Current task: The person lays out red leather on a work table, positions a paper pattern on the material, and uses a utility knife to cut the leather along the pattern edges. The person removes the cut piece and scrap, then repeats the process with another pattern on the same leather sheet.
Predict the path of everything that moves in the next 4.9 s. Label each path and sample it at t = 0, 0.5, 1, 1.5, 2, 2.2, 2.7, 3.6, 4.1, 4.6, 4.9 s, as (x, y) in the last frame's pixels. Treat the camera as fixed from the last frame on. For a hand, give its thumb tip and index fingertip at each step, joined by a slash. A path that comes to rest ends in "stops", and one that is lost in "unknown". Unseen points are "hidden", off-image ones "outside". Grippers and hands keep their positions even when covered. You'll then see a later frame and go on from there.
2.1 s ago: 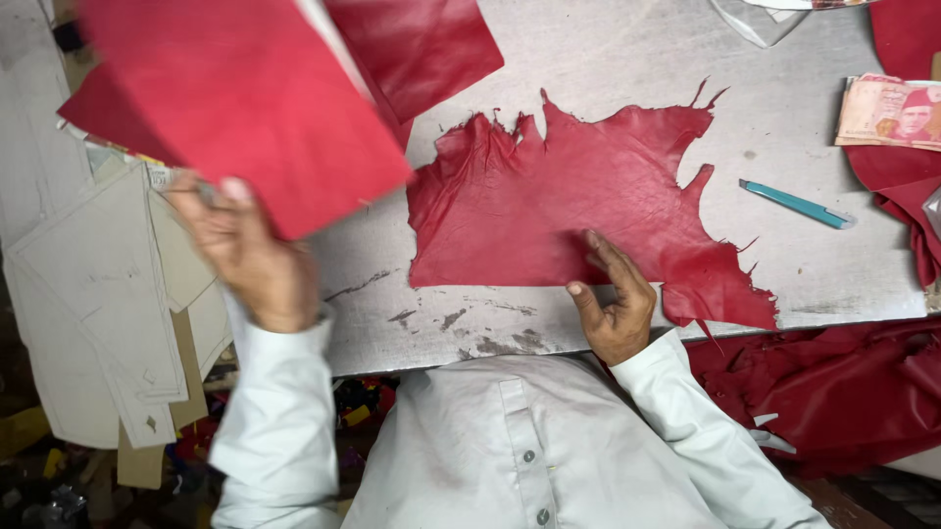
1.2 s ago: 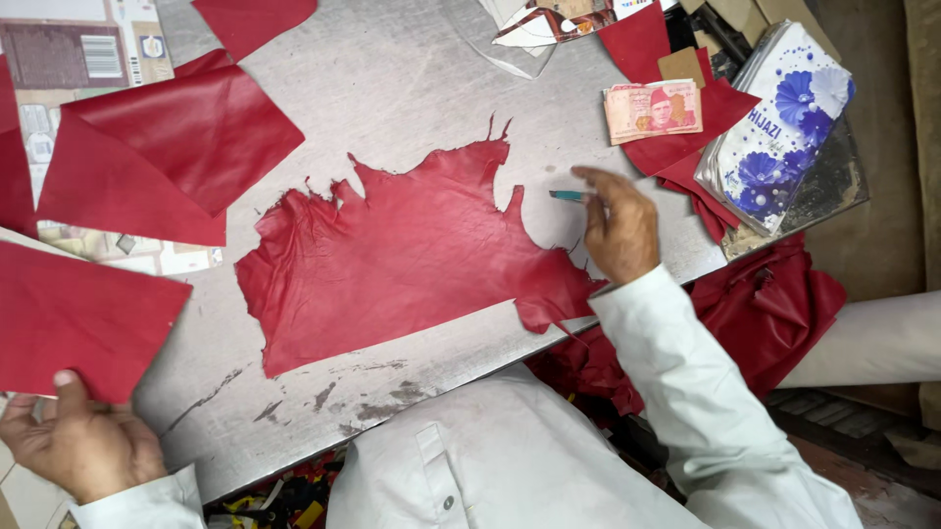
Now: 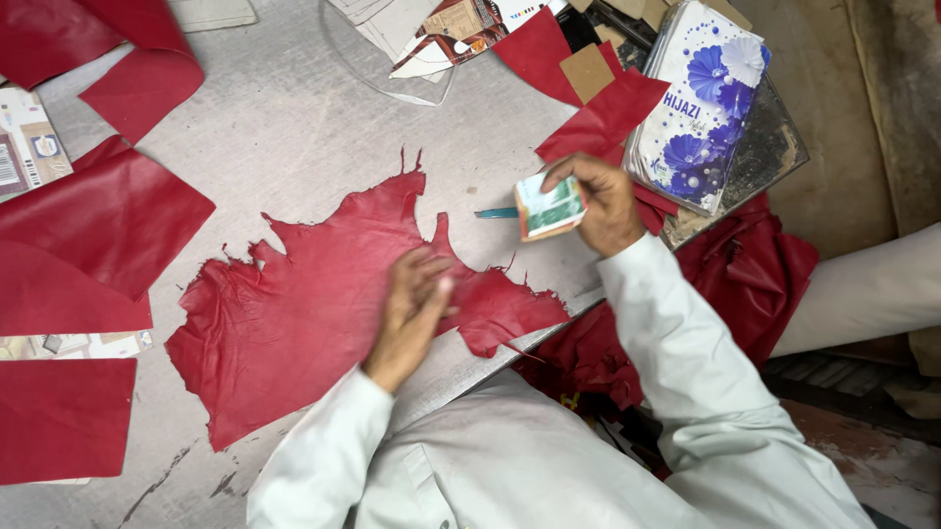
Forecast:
rectangular red leather panel with white paper backing: (51, 419) (51, 419) (51, 419) (51, 419) (51, 419) (51, 419) (51, 419) outside (68, 493) (93, 481) (99, 481)
folded wad of banknotes: (550, 206) (569, 238) (672, 186) hidden hidden hidden hidden hidden hidden hidden hidden
white notebook with blue flowers: (703, 106) (699, 111) (721, 105) (668, 157) stops
folded red leather piece with printed card pattern: (88, 235) (88, 235) (88, 235) (88, 235) (88, 235) (88, 235) (88, 235) (88, 235) (38, 245) outside outside
ragged red leather sheet: (324, 309) (324, 309) (324, 309) (324, 309) (305, 308) (304, 307) (309, 322) (277, 314) stops
left hand: (444, 282)/(428, 248) (554, 238)/(552, 228) (667, 177)/(655, 164) (551, 246)/(557, 230) (212, 406)/(157, 406) (215, 400)/(186, 398) (211, 407)/(179, 403) outside outside outside (15, 521)/outside
right hand: (547, 185)/(542, 190) (672, 205)/(686, 170) (727, 185)/(729, 186) (648, 220)/(660, 215) (404, 285)/(404, 227) (441, 293)/(447, 241) (491, 275)/(489, 251) (246, 520)/(211, 498) (37, 238)/outside unknown

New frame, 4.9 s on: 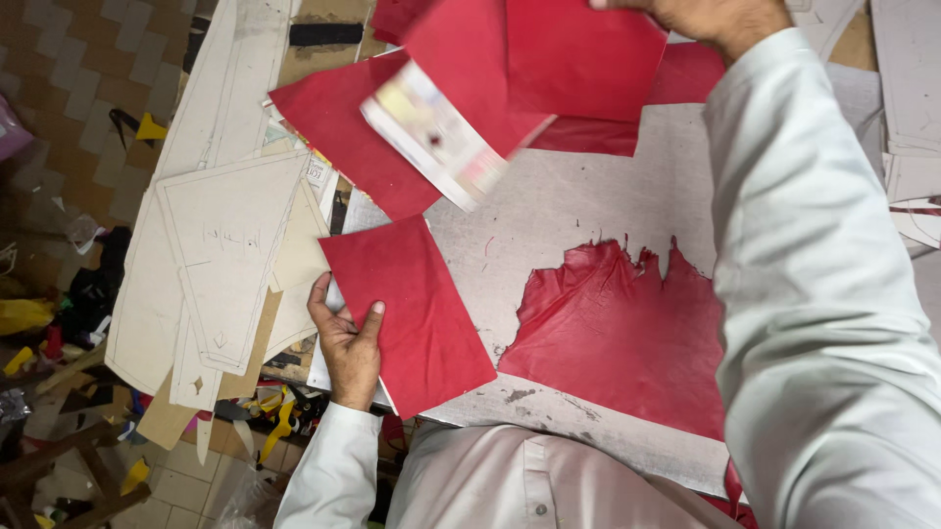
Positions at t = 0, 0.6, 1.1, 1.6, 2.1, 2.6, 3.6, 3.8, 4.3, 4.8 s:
rectangular red leather panel with white paper backing: (407, 313) (426, 378) (398, 227) (418, 241) stops
folded red leather piece with printed card pattern: (515, 66) (410, 270) (340, 119) (383, 177) stops
long red leather strip: (581, 135) (581, 135) (590, 149) (619, 167) (703, 320) (782, 453) (803, 465) (793, 461) (780, 482) outside
left hand: (381, 304)/(332, 272) (397, 312)/(372, 284) (347, 185)/(272, 159) (505, 276)/(478, 236) (553, 292)/(583, 278) (580, 357)/(594, 324) (544, 368)/(536, 344) (541, 365)/(537, 346) (562, 378)/(545, 346) (648, 464)/(650, 411)
right hand: (578, 8)/outside (476, 329)/(473, 328) (616, 147)/(677, 92) (625, 158)/(670, 113) (610, 415)/(589, 394) (727, 447)/(756, 402) (770, 405)/(830, 408) (768, 424)/(805, 422) (741, 431)/(782, 416) (844, 440)/(843, 433)

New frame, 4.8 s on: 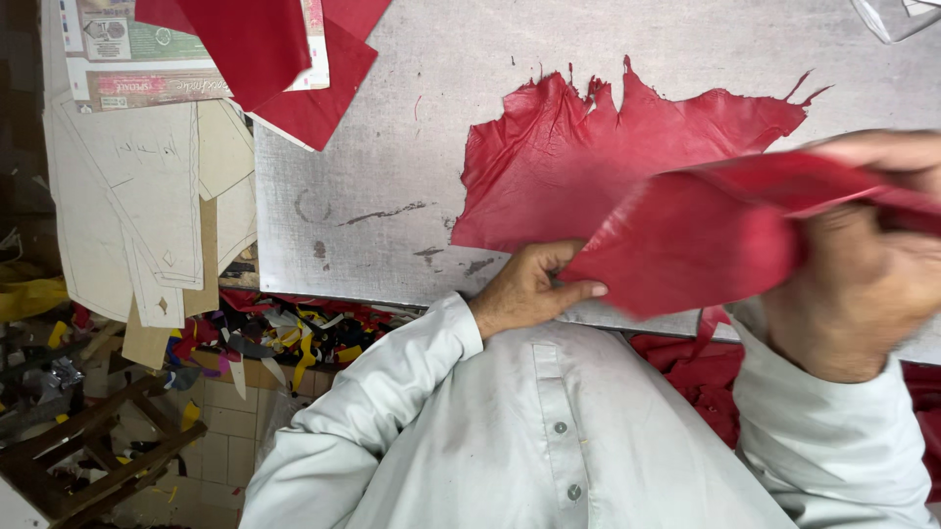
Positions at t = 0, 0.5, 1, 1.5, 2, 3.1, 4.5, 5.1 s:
long red leather strip: (720, 228) (625, 227) (608, 228) (611, 230) (620, 228) (638, 221) (630, 222) (610, 231)
left hand: (598, 293)/(599, 240) (484, 221)/(448, 188) (473, 221)/(467, 221) (475, 225)/(468, 227) (477, 221)/(472, 217) (477, 153)/(471, 114) (491, 262)/(488, 234) (486, 258)/(484, 241)
right hand: (785, 187)/(788, 184) (752, 253)/(775, 243) (750, 264)/(759, 258) (755, 269)/(759, 263) (729, 250)/(734, 246) (507, 223)/(500, 197) (555, 243)/(550, 205) (720, 291)/(753, 268)

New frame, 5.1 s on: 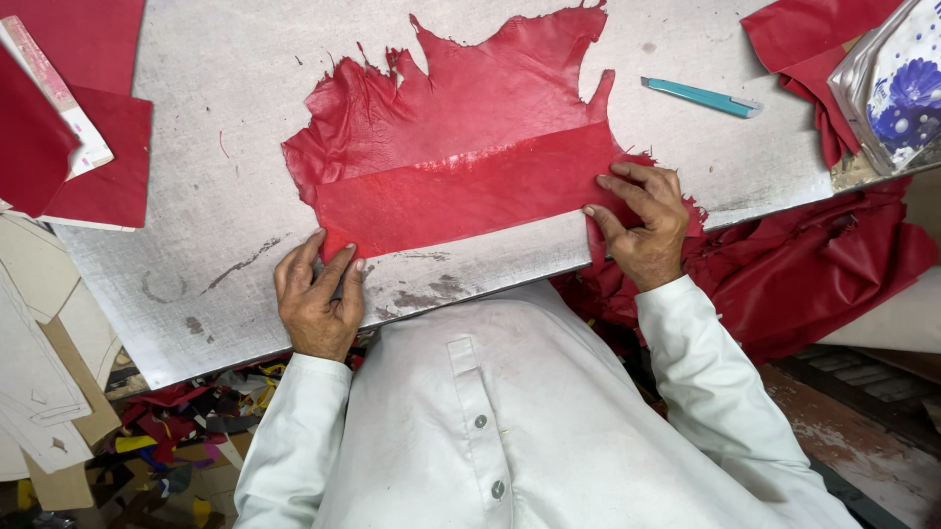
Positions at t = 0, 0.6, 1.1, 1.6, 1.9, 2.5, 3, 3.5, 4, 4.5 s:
teal utility knife: (700, 97) (700, 97) (733, 93) (649, 193) (652, 196) (733, 212) (687, 230) (617, 152) (655, 246) (750, 92)
triangular red leather scrap: hidden hidden hidden hidden hidden hidden hidden hidden (648, 169) (679, 102)
left hand: (361, 263)/(351, 247) (401, 246)/(393, 232) (604, 234)/(598, 159) (607, 240)/(603, 159) (609, 241)/(603, 161) (625, 236)/(603, 160) (603, 163)/(605, 133) (598, 170)/(604, 126) (601, 168)/(605, 123) (529, 203)/(535, 173)
right hand: (589, 209)/(604, 177) (664, 146)/(682, 115) (718, 109)/(713, 91) (630, 204)/(612, 196) (654, 208)/(631, 196) (716, 206)/(729, 201) (688, 248)/(674, 231) (619, 142)/(622, 119) (648, 231)/(643, 209) (713, 114)/(740, 77)

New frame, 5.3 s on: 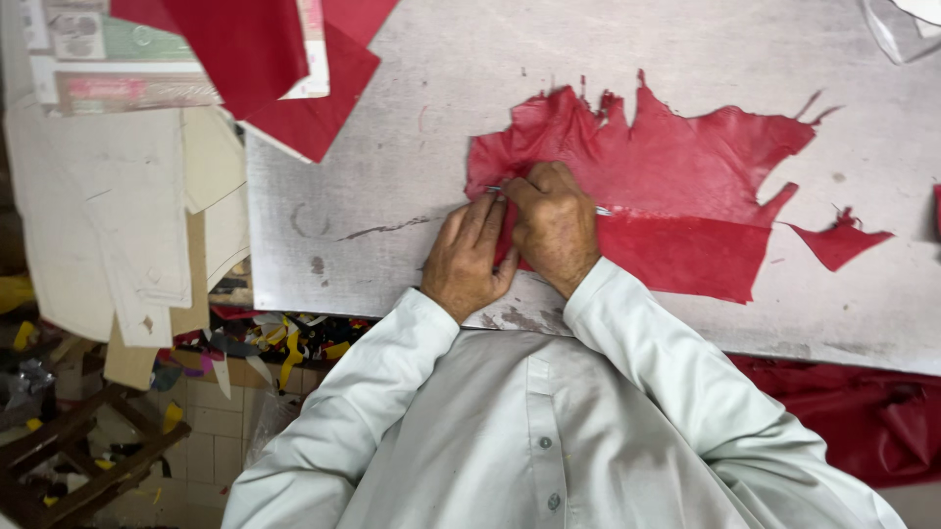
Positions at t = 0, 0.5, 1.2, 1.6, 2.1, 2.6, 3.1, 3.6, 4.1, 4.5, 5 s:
long red leather strip: (625, 250) (625, 250) (625, 250) (625, 250) (625, 250) (625, 250) (625, 250) (600, 251) (777, 260) (559, 195) hidden
teal utility knife: (547, 200) (553, 197) (734, 236) (909, 277) (484, 248) (460, 220) (456, 334) (756, 279) (912, 322) (687, 96) (660, 121)
left hand: (515, 247)/(501, 199) (516, 250)/(502, 197) (537, 250)/(508, 189) (514, 227)/(508, 190) (508, 197)/(525, 200) (498, 198)/(515, 197) (498, 193)/(510, 198) (482, 188)/(519, 176) (511, 199)/(549, 161) (593, 181)/(602, 130) outside
right hand: (527, 204)/(511, 185) (529, 204)/(513, 180) (720, 247)/(701, 223) (870, 261)/(863, 263) (480, 250)/(498, 219) (454, 221)/(469, 192) (444, 341)/(441, 306) (711, 258)/(733, 290) (851, 303)/(865, 308) (665, 79)/(689, 95) (658, 95)/(667, 106)

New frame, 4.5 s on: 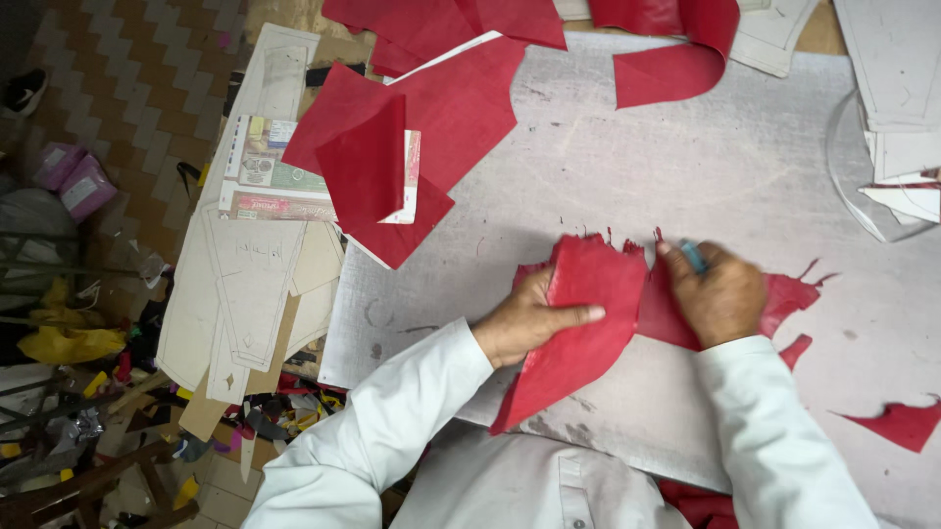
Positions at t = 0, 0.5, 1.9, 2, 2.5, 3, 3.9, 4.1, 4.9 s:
teal utility knife: (692, 259) (673, 275) (909, 406) outside hidden hidden (697, 430) (697, 431) (609, 299)
brown cardboard template: outside outside outside outside outside (917, 384) (627, 367) (634, 368) (662, 391)
ragged red leather sheet: (662, 301) (662, 301) (634, 359) (640, 365) (634, 354) stops
left hand: (605, 316)/(616, 278) (474, 73)/(437, 59) (616, 429)/(605, 339) (661, 479)/(667, 362) (584, 422)/(564, 326) (559, 397)/(537, 331) (553, 376)/(562, 361) (548, 376)/(563, 362) (632, 471)/(622, 388)
right hand: (673, 244)/(695, 257) (670, 254)/(678, 263) (875, 381)/(905, 381) outside unknown

